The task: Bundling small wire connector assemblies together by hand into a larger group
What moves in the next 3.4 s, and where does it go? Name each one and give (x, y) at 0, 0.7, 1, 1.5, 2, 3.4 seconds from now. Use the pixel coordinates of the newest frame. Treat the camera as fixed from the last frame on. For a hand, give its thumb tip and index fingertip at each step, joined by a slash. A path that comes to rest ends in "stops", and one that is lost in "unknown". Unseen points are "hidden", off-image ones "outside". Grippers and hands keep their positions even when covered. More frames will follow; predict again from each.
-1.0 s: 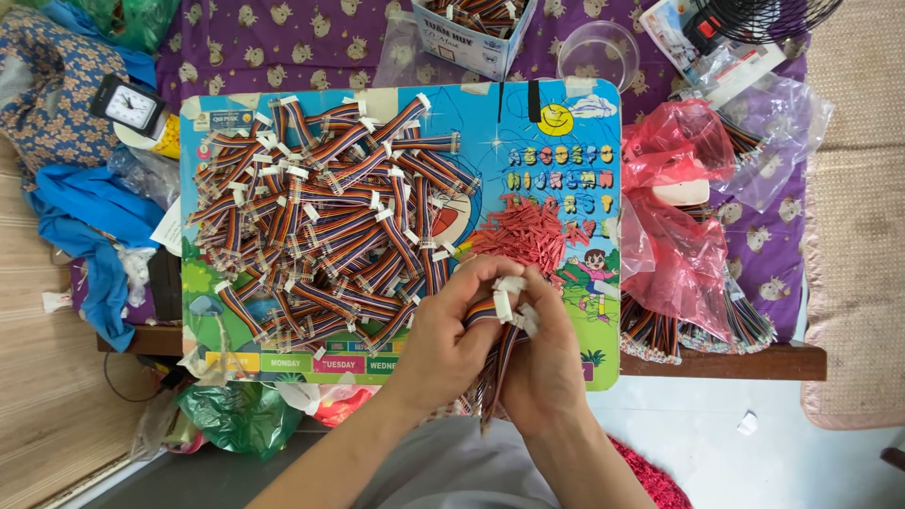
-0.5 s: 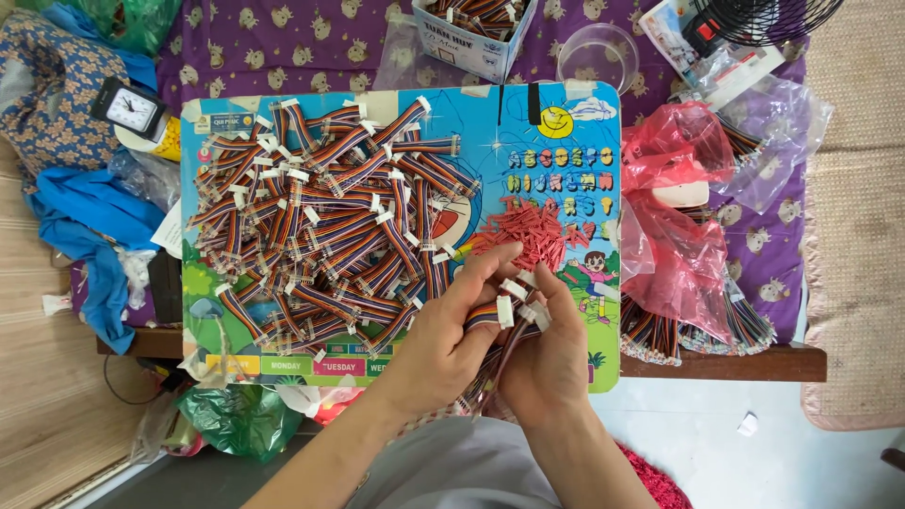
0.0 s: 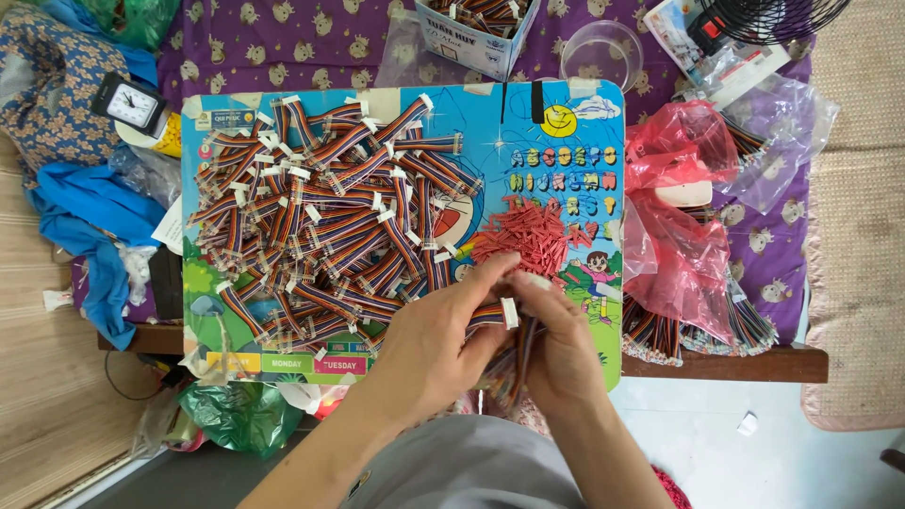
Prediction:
bundle of ribbon cables with white connectors: (520, 346) (535, 364) (522, 367) (514, 355) (515, 346) (488, 338)
multicolored ribbon cable with white connector: (489, 315) (466, 318) (462, 311) (461, 325) (470, 326) (461, 336)
left hand: (501, 330)/(515, 257) (481, 331)/(506, 311) (482, 318)/(499, 304) (504, 335)/(500, 326) (526, 357)/(501, 300) (498, 350)/(484, 312)
right hand: (517, 282)/(505, 274) (505, 315)/(506, 328) (501, 309)/(488, 318) (554, 265)/(497, 278) (580, 262)/(496, 267) (519, 294)/(471, 286)

